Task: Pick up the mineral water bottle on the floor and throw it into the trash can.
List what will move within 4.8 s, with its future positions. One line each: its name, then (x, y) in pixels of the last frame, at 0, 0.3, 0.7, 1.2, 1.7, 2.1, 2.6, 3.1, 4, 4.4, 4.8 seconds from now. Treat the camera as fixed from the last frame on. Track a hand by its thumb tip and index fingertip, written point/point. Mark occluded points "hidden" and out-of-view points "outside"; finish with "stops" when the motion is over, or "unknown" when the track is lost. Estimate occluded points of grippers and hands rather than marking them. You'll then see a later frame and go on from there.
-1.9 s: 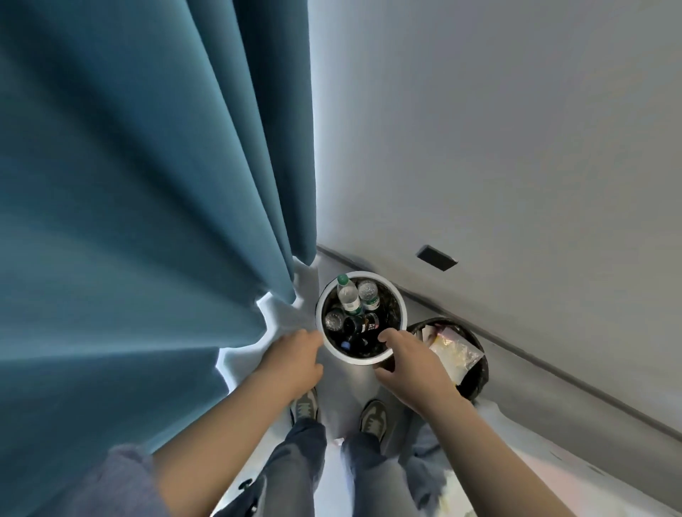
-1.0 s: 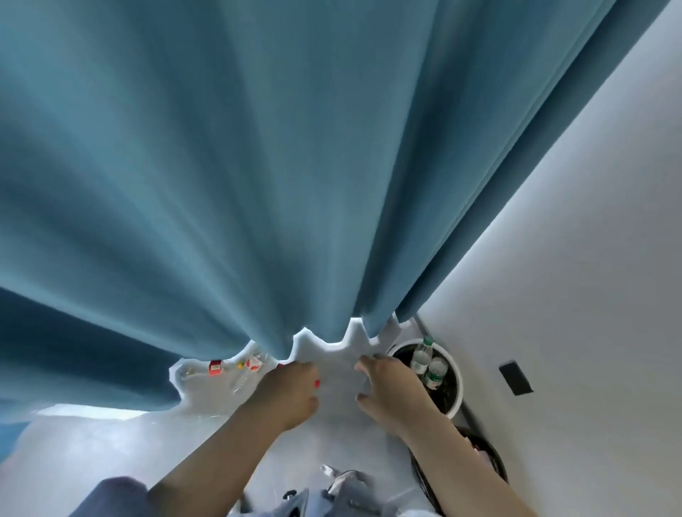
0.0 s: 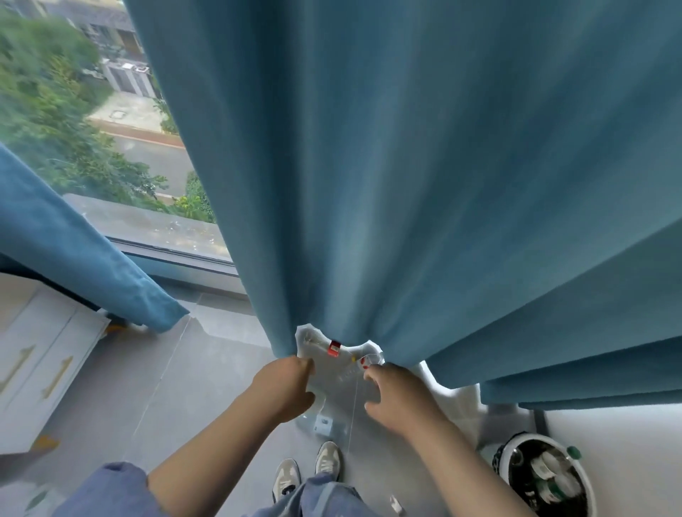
clear bottle with white and orange label: (368, 362) (368, 362) (368, 362) (368, 362) (368, 362) (368, 362) (368, 362) (358, 376) (361, 381) (365, 387) (378, 392)
left hand: (309, 387)/(310, 366) (311, 351)/(310, 331) (321, 309)/(320, 297) (310, 316)/(317, 312) (313, 352)/(317, 347) (326, 352)/(330, 347) (329, 356)/(334, 343) (323, 358)/(327, 348) (327, 365)/(329, 354) (334, 357)/(335, 347) (347, 352)/(343, 339)
right hand: (366, 401)/(364, 379) (366, 363)/(360, 344) (361, 332)/(357, 314) (327, 364)/(341, 353) (333, 380)/(343, 378) (340, 380)/(349, 372) (336, 375)/(349, 359) (340, 386)/(357, 376) (349, 385)/(362, 386) (358, 388)/(373, 390) (366, 388)/(384, 402)

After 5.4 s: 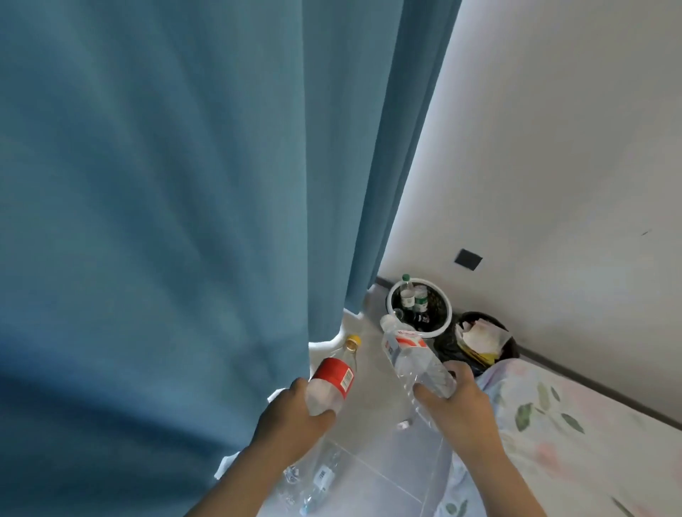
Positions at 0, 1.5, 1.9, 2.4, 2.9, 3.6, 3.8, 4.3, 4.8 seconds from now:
clear bottle with yellow cap and red label: (324, 397) (439, 268) (445, 262) (425, 287) (409, 312) (410, 317) stops
clear bottle with white and orange label: (418, 366) (501, 280) (495, 266) (469, 288) (448, 315) (430, 315) stops
left hand: (334, 403)/(316, 389) (458, 261)/(439, 256) (465, 249)/(446, 247) (438, 270)/(429, 272) (423, 288)/(413, 295) (413, 290)/(402, 288) (410, 293)/(402, 292) (407, 304)/(404, 300) (400, 328)/(397, 327)
right hand: (414, 383)/(438, 367) (519, 256)/(532, 253) (515, 236)/(524, 237) (480, 258)/(487, 260) (451, 288)/(459, 289) (437, 289)/(443, 287) (435, 290)/(441, 288) (435, 300)/(438, 297) (426, 325)/(425, 320)

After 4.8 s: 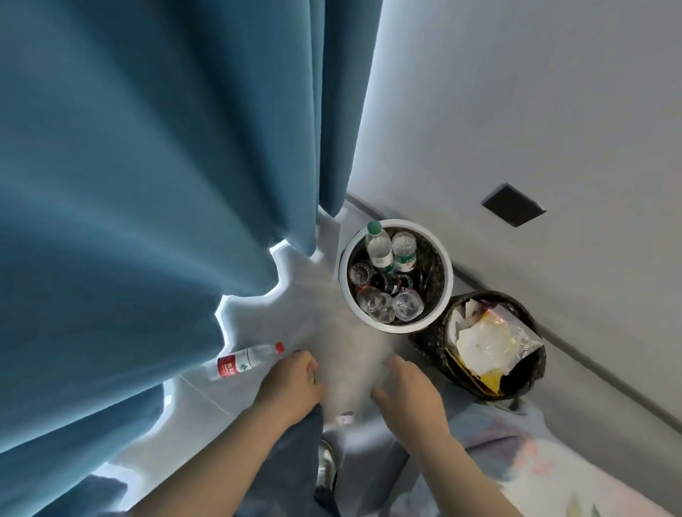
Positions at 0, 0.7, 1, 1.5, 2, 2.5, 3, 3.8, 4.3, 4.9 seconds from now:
water bottle with red cap and red label: (242, 361) (242, 361) (242, 361) (242, 361) (242, 361) (242, 361) (248, 382) (302, 460) outside (479, 407)
pale blue water bottle: hidden outside outside outside outside outside (172, 495) outside hidden (419, 442)
left hand: (320, 376)/(317, 368) (149, 513)/(148, 499) outside outside (221, 514)/(207, 499) (235, 493)/(220, 468) (234, 463)/(217, 459) outside outside (405, 386)/(370, 368)
right hand: (377, 379)/(384, 354) (236, 462)/(243, 433) outside/(192, 484) (202, 498)/(203, 475) (234, 436)/(230, 416) (250, 397)/(241, 377) (244, 398)/(247, 376) (258, 479)/(290, 450) outside (487, 397)/(508, 393)

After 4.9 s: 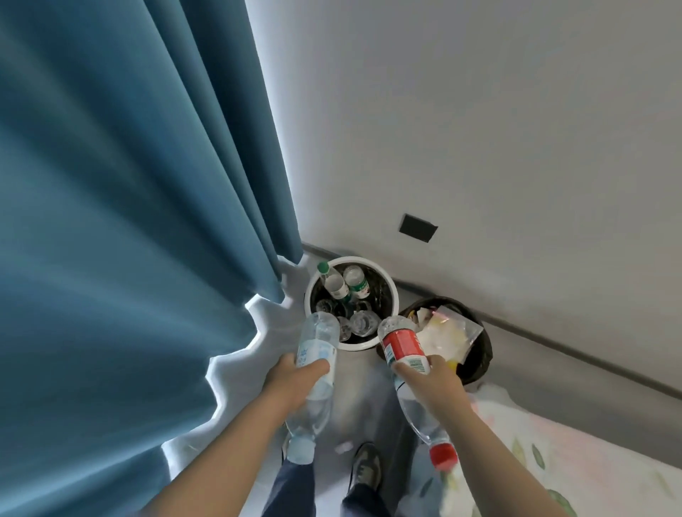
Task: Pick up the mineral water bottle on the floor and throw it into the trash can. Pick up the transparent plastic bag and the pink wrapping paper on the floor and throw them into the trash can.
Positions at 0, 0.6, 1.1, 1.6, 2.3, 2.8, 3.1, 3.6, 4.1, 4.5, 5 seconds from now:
water bottle with red cap and red label: (413, 382) (394, 343) (385, 326) (356, 296) stops
pale blue water bottle: (314, 378) (314, 327) (320, 301) (318, 307) (318, 316) stops
left hand: (326, 363)/(312, 364) (326, 313)/(311, 312) (331, 300)/(317, 295) (320, 310)/(311, 301) (323, 322)/(309, 313) (297, 344)/(283, 334) (283, 376)/(268, 369) (243, 473)/(232, 472) outside/(254, 514) (288, 497)/(281, 492) (287, 478)/(282, 472)
right hand: (395, 362)/(418, 359) (374, 321)/(398, 322) (370, 302)/(392, 305) (361, 294)/(377, 294) (364, 307)/(377, 304) (347, 340)/(356, 330) (331, 376)/(333, 362) (301, 450)/(296, 436) (314, 468)/(315, 455) (336, 451)/(335, 442) (334, 441)/(331, 436)

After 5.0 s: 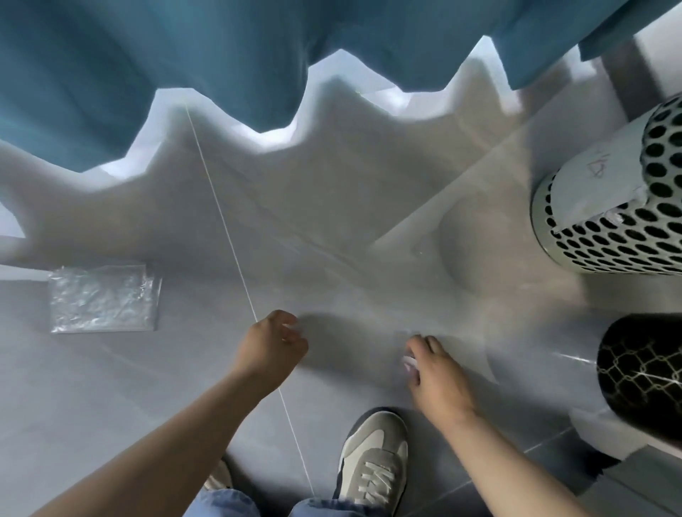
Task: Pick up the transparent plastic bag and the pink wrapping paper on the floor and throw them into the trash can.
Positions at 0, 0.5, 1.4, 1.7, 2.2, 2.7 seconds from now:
transparent plastic bag: (104, 300) (104, 300) (164, 286) (267, 254) outside hidden
small pink wrapper: (410, 364) (340, 311) (319, 303) (386, 282) outside hidden
left hand: (300, 339)/(298, 323) (186, 312)/(179, 291) (173, 311)/(172, 311) (261, 287)/(260, 283) outside unknown
right hand: (410, 365)/(409, 352) (338, 314)/(335, 314) (318, 303)/(317, 307) (380, 280)/(388, 287) outside unknown

